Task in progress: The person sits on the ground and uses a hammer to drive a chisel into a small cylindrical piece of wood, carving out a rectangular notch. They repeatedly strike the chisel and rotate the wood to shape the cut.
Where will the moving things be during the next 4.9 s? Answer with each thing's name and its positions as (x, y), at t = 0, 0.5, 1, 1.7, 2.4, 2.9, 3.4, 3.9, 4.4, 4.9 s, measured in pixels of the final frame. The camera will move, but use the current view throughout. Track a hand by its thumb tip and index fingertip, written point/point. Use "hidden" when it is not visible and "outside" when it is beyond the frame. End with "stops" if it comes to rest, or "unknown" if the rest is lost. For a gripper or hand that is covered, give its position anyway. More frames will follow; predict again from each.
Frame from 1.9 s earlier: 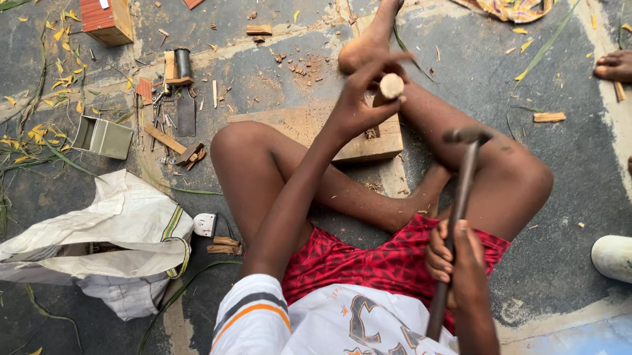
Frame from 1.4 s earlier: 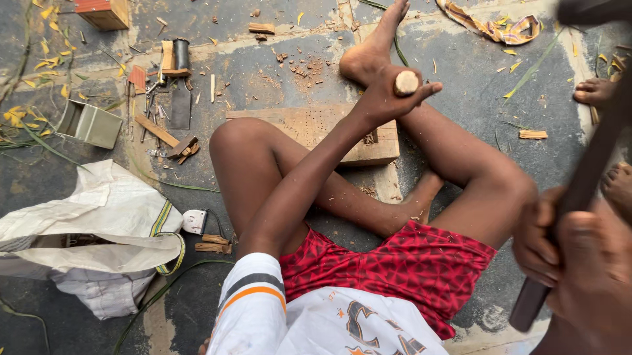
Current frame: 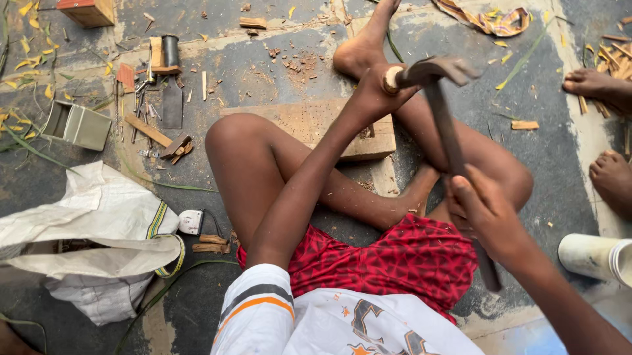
claw hammer with dark metal handle: (453, 156) (466, 158) (542, 197) (517, 234) (478, 237) (484, 224) (542, 141) (481, 24) (479, 41) (487, 16)
chisel with round wooden handle: (384, 97) (386, 92) (378, 96) (340, 116) (385, 95) (384, 81) (369, 75) (381, 69) (379, 64) (375, 68)
left hand: (421, 86)/(410, 87) (425, 83)/(406, 87) (421, 90)/(399, 93) (369, 108)/(359, 108) (410, 72)/(401, 68) (415, 47)/(403, 48) (394, 38)/(382, 51) (411, 32)/(404, 35) (406, 39)/(399, 37) (402, 35)/(391, 40)
right hand: (463, 187)/(469, 209) (474, 182)/(459, 195) (542, 213)/(504, 221) (528, 247)/(493, 255) (481, 234)/(469, 244) (488, 223)/(472, 236) (518, 169)/(504, 188) (476, 34)/(492, 36) (485, 50)/(504, 48) (465, 41)/(480, 39)

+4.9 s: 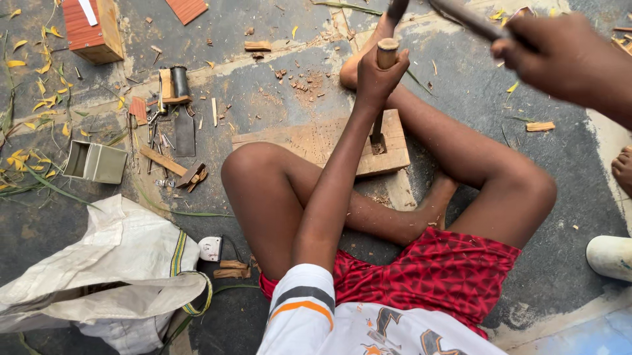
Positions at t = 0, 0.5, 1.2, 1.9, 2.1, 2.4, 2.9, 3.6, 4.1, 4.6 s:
claw hammer with dark metal handle: (499, 35) (510, 15) outside (454, 45) outside (533, 10) (487, 41) (506, 11) (500, 199) (477, 245)
chisel with round wooden handle: (382, 87) (383, 88) (382, 95) (379, 95) (378, 91) (378, 90) (383, 99) (377, 101) (377, 96) (392, 156)
left hand: (409, 53)/(398, 58) (409, 54)/(399, 62) (406, 61)/(399, 54) (403, 58)/(394, 63) (401, 58)/(394, 64) (398, 64)/(392, 72) (400, 66)/(393, 73) (394, 77)/(403, 73) (399, 67)/(405, 64) (412, 142)/(421, 143)
right hand: (477, 62)/(492, 58) (373, 45)/(385, 50) (378, 47)/(391, 58) (375, 42)/(394, 50) (375, 46)/(395, 54) (373, 50)/(391, 56) (363, 60)/(377, 63) (410, 76)/(425, 78) (489, 205)/(491, 216) (468, 249)/(467, 256)

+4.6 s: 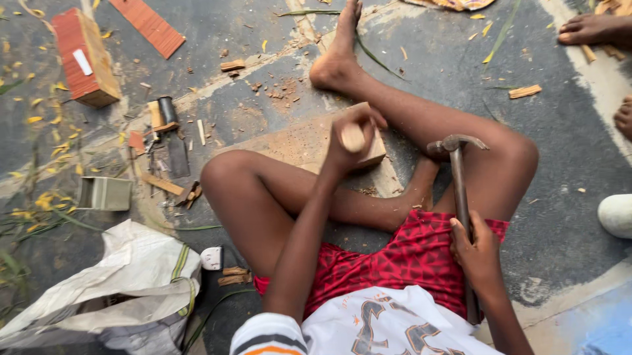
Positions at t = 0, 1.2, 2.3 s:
claw hammer with dark metal handle: (462, 217) (456, 216) (440, 228)
chisel with round wooden handle: (354, 141) (338, 110) (347, 107)
left hand: (370, 124)/(378, 123) (360, 83)/(343, 77) (370, 86)/(367, 93)
right hand: (452, 222)/(454, 230) (446, 218)/(447, 226) (439, 226)/(429, 224)

